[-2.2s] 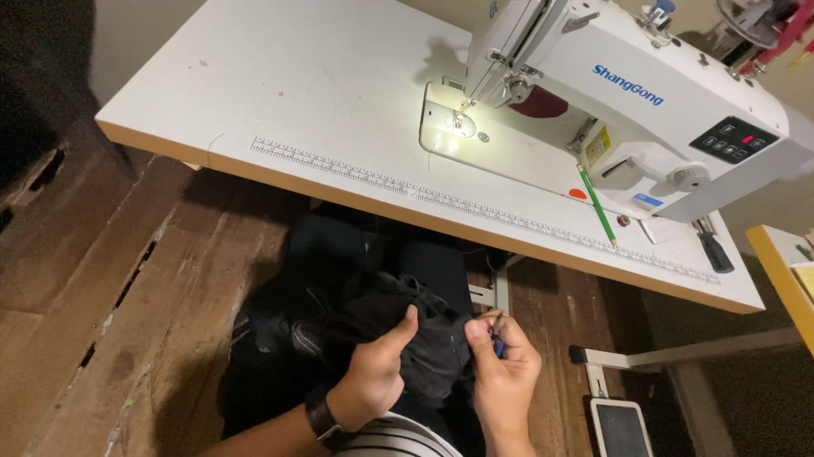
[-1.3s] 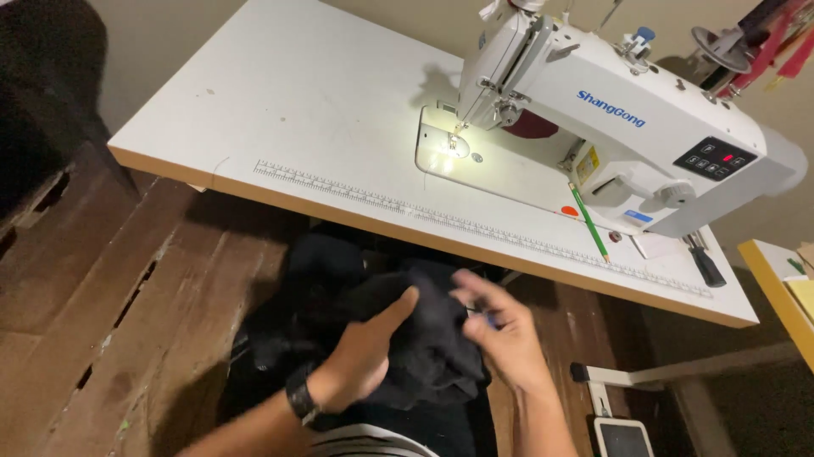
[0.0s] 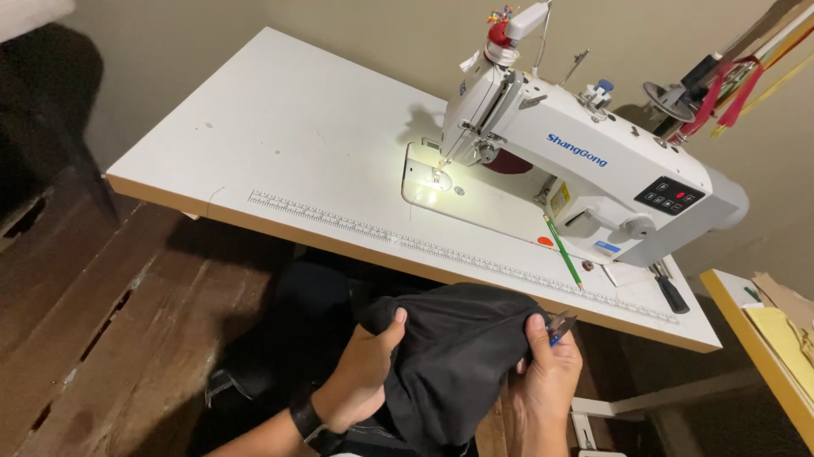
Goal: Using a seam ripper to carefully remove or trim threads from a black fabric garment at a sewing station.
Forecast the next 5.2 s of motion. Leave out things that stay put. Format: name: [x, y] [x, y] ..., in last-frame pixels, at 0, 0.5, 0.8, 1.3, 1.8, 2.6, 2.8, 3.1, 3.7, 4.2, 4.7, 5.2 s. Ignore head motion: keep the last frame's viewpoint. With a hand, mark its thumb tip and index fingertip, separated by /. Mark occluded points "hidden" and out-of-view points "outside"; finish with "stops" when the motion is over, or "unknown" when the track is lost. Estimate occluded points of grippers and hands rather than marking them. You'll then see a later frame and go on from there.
black fabric garment: [432, 362] [426, 367] [422, 368] [416, 369] [409, 371] [412, 373] [413, 373] [414, 373] [415, 374] [416, 373] [411, 373] [412, 367]
blue-handled thread snips: [558, 330] [547, 339] [544, 342] [520, 344] [488, 345] [534, 369] [466, 378] [500, 359] [484, 362] [459, 363] [522, 353] [502, 329]
left hand: [402, 310]/[409, 324] [449, 349]/[465, 321] [430, 322]/[447, 321] [417, 321]/[427, 307] [422, 324]/[435, 322] [423, 325]/[430, 337] [430, 330]/[417, 352] [434, 334]/[439, 349] [435, 334]/[408, 364] [436, 334]/[430, 359] [422, 326]/[400, 352] [420, 317]/[431, 308]
right hand: [534, 317]/[536, 311] [526, 326]/[529, 344] [520, 328]/[519, 331] [500, 327]/[496, 335] [474, 331]/[484, 325] [514, 355]/[503, 357] [459, 366]/[448, 350] [474, 343]/[473, 351] [478, 351]/[468, 350] [454, 352]/[448, 340] [509, 332]/[505, 337] [480, 326]/[483, 323]

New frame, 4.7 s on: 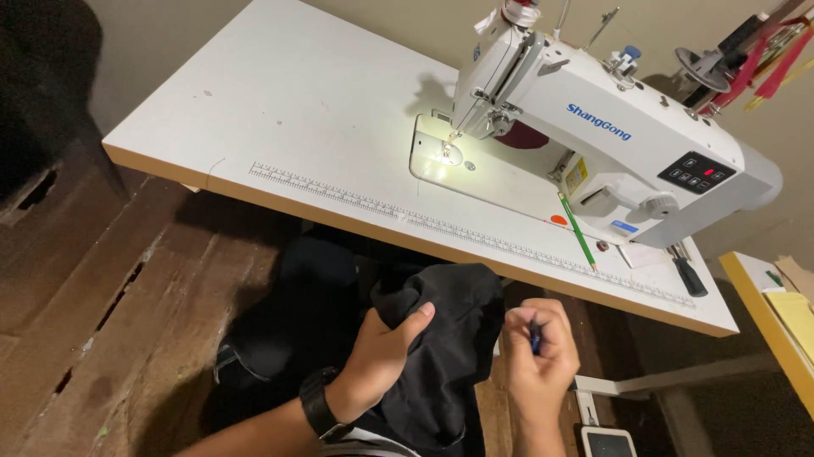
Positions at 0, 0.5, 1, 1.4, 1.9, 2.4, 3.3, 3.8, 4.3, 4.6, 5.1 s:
black fabric garment: [417, 353] [419, 346] [448, 315] [400, 267] [435, 272] [402, 316] [370, 327] [405, 357] [420, 357] [420, 354] [405, 335]
blue-handled thread snips: [534, 335] [513, 309] [608, 299] [461, 344] [609, 295] [571, 254] [464, 351] [566, 374] [570, 362] [552, 359] [507, 371]
left hand: [429, 305]/[407, 332] [427, 296]/[440, 287] [376, 219]/[385, 235] [406, 131]/[484, 162] [437, 135]/[414, 138] [497, 322]/[488, 304] [447, 277]/[452, 264] [429, 329]/[440, 320] [434, 302]/[415, 308] [416, 274]/[401, 285] [410, 217]/[401, 214]
right hand: [521, 313]/[517, 318] [490, 306]/[493, 303] [575, 279]/[585, 280] [428, 349]/[448, 322] [584, 298]/[573, 286] [540, 250]/[546, 269] [445, 329]/[447, 345] [538, 374]/[537, 372] [547, 351]/[543, 353] [531, 353]/[534, 362] [487, 369]/[494, 379]

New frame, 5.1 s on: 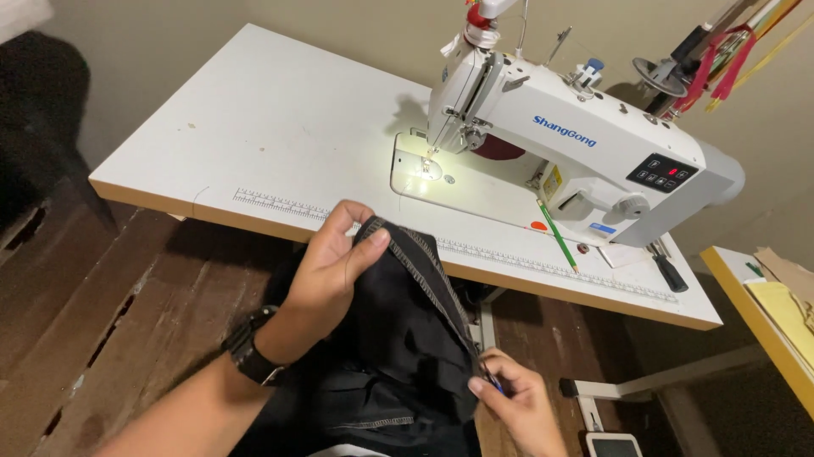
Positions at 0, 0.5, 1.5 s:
black fabric garment: [388, 349] [508, 254] [455, 284]
left hand: [382, 234]/[375, 232] [480, 52]/[449, 51] [396, 288]/[389, 217]
right hand: [473, 379]/[481, 388] [778, 245]/[784, 246] [573, 164]/[614, 162]

